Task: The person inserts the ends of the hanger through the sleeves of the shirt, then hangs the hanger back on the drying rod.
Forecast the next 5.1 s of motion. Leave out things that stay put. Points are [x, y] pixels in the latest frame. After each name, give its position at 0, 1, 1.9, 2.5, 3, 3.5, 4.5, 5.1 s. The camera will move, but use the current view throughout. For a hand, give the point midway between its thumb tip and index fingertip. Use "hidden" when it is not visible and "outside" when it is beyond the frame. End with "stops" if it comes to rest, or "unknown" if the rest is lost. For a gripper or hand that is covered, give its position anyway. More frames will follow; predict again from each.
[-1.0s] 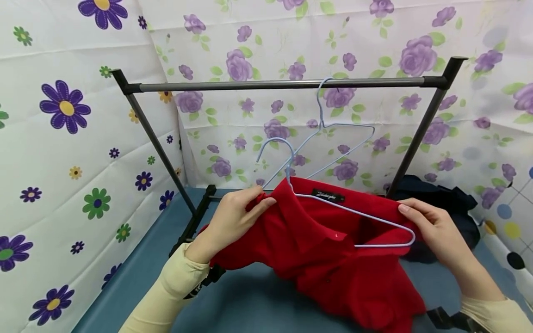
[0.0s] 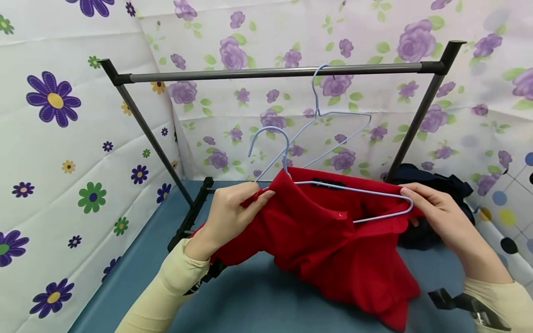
red button-up shirt: [333, 242] [345, 248] [340, 257] [343, 271] [340, 275] [335, 277] [328, 278] [329, 270]
light blue wire hanger: [291, 179] [298, 191] [304, 199] [299, 184] [294, 186] [298, 189] [312, 197] [332, 185]
left hand: [260, 201] [270, 213] [270, 215] [268, 203] [265, 205] [269, 206] [280, 208] [273, 198]
right hand: [393, 194] [408, 190] [416, 190] [396, 215] [410, 196] [373, 205] [353, 213] [372, 208]

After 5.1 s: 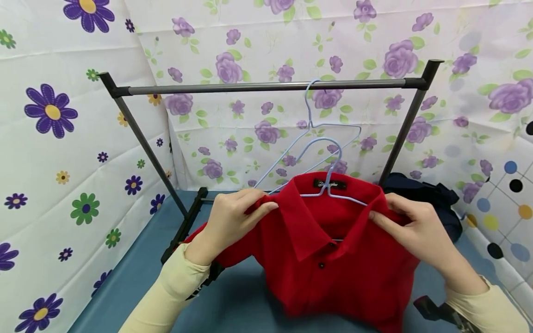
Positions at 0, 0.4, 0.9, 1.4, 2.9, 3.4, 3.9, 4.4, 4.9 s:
red button-up shirt: [325, 276] [336, 270] [354, 260] [368, 237] [379, 208] [395, 248] [393, 235] [382, 217] [370, 214]
light blue wire hanger: [326, 192] [344, 190] [374, 176] [428, 144] [526, 119] [483, 160] [455, 140] [418, 114] [403, 114]
left hand: [269, 206] [267, 210] [263, 203] [286, 230] [261, 181] [295, 216] [315, 202] [319, 181] [317, 181]
right hand: [364, 214] [383, 212] [412, 200] [460, 176] unknown

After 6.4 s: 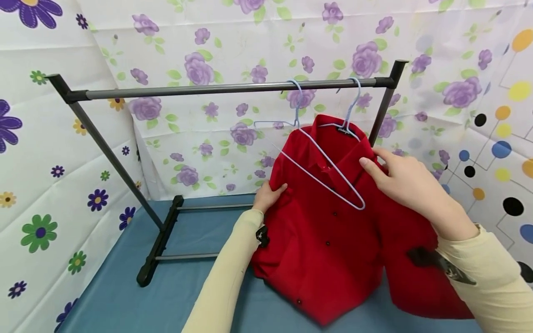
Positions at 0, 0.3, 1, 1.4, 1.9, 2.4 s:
red button-up shirt: [336, 216] [337, 216] [351, 211] stops
left hand: [277, 185] [273, 178] [321, 214] [413, 253] [418, 234] [379, 210]
right hand: [358, 156] [375, 154] [425, 151] [441, 160] unknown

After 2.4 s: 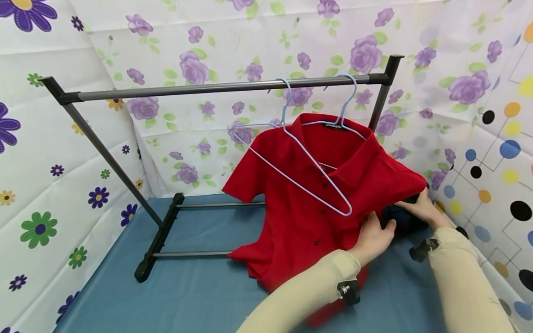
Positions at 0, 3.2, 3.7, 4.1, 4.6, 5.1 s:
navy blue shirt: [401, 218] [495, 272] [460, 211] [343, 178] [272, 238] [269, 256]
left hand: [378, 211] [481, 291] [425, 255] [289, 216] [249, 228] [249, 235]

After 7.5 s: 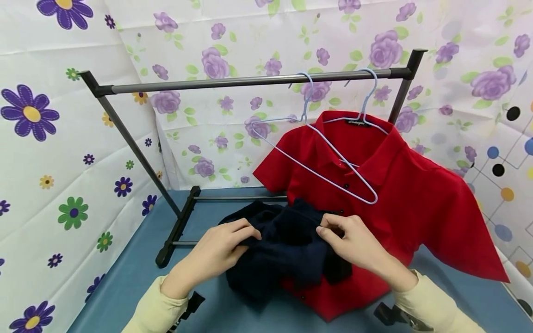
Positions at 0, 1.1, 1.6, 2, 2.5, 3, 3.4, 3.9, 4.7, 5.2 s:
navy blue shirt: [283, 248] [292, 214] [268, 259] [268, 268] [268, 268] [276, 269] [276, 268] [276, 269] [266, 258] [268, 259]
left hand: [252, 239] [220, 166] [227, 211] [236, 235] [233, 227] [259, 236] [259, 248] [249, 247] [217, 205] [228, 212]
right hand: [317, 231] [330, 146] [289, 207] [277, 226] [279, 219] [297, 213] [297, 220] [297, 217] [305, 192] [311, 193]

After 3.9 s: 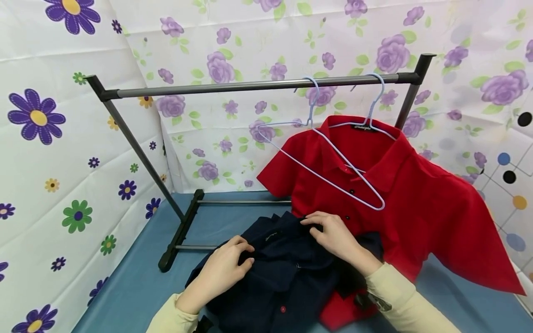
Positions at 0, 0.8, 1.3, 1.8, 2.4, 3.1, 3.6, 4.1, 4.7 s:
light blue wire hanger: [310, 135] [310, 135] [310, 135] [310, 135] [310, 135] [310, 135] [310, 135] [310, 136] [327, 124]
navy blue shirt: [279, 275] [270, 265] [271, 265] [270, 259] [274, 264] [273, 268] stops
left hand: [252, 252] [220, 209] [231, 217] [231, 207] [242, 208] [247, 207] stops
right hand: [301, 223] [309, 197] [316, 199] [315, 204] [320, 209] [329, 192] [351, 168] [341, 179] [355, 174]

